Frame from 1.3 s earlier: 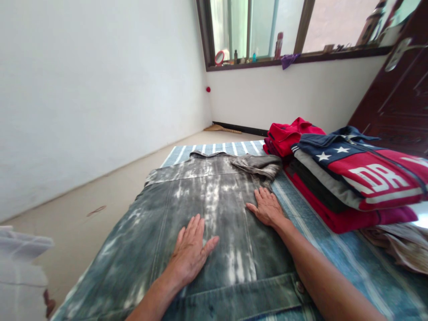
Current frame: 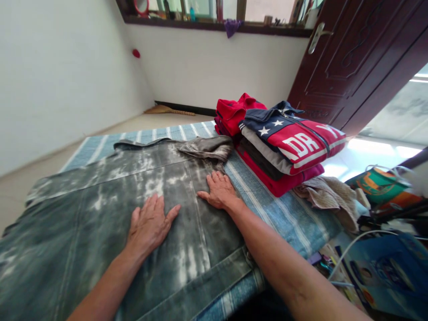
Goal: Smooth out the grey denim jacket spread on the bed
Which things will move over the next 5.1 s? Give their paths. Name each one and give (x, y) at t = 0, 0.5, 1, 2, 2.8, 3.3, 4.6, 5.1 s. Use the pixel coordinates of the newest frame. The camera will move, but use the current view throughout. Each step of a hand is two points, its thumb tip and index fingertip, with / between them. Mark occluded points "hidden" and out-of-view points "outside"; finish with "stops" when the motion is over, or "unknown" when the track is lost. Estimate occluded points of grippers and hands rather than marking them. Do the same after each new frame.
grey tie-dye denim jacket: (130, 217) (132, 214) (135, 218) (146, 226) (141, 232) (139, 231) (146, 219) (148, 214)
left hand: (175, 206)/(161, 199) (173, 194)/(155, 189) (168, 184)/(149, 180) (170, 179)/(154, 174) (170, 182)/(154, 176) (169, 182)/(154, 176) (160, 173)/(151, 173) (160, 170)/(150, 169)
right hand: (197, 192)/(208, 176) (198, 193)/(208, 176) (198, 193)/(208, 177) (199, 197)/(207, 180) (201, 199)/(207, 183) (196, 204)/(201, 186) (186, 180)/(194, 167) (186, 182)/(194, 168)

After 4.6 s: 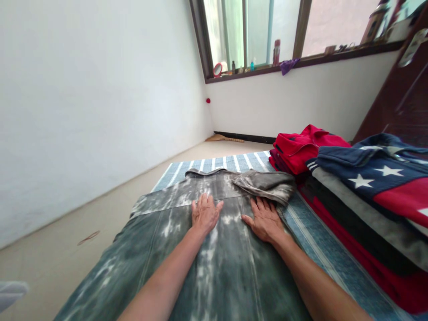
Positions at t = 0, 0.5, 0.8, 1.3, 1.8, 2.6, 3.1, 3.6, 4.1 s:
grey tie-dye denim jacket: (204, 251) (205, 244) (205, 240) (205, 235) stops
left hand: (220, 202)/(212, 199) (219, 198)/(211, 193) (216, 191)/(207, 186) (217, 188)/(210, 182) (221, 188)/(213, 181) (219, 184)/(216, 181) (219, 184)/(217, 180) (210, 183)/(205, 177) (204, 190)/(193, 186)

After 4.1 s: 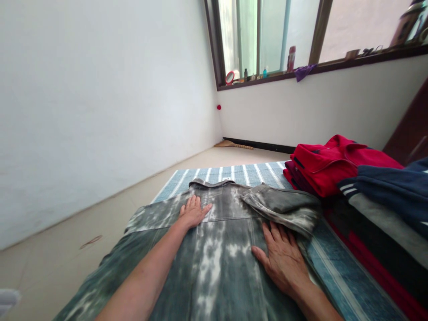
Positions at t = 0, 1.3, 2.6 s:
left hand: (210, 204)/(198, 197) (196, 208)/(188, 199) (191, 202)/(180, 202)

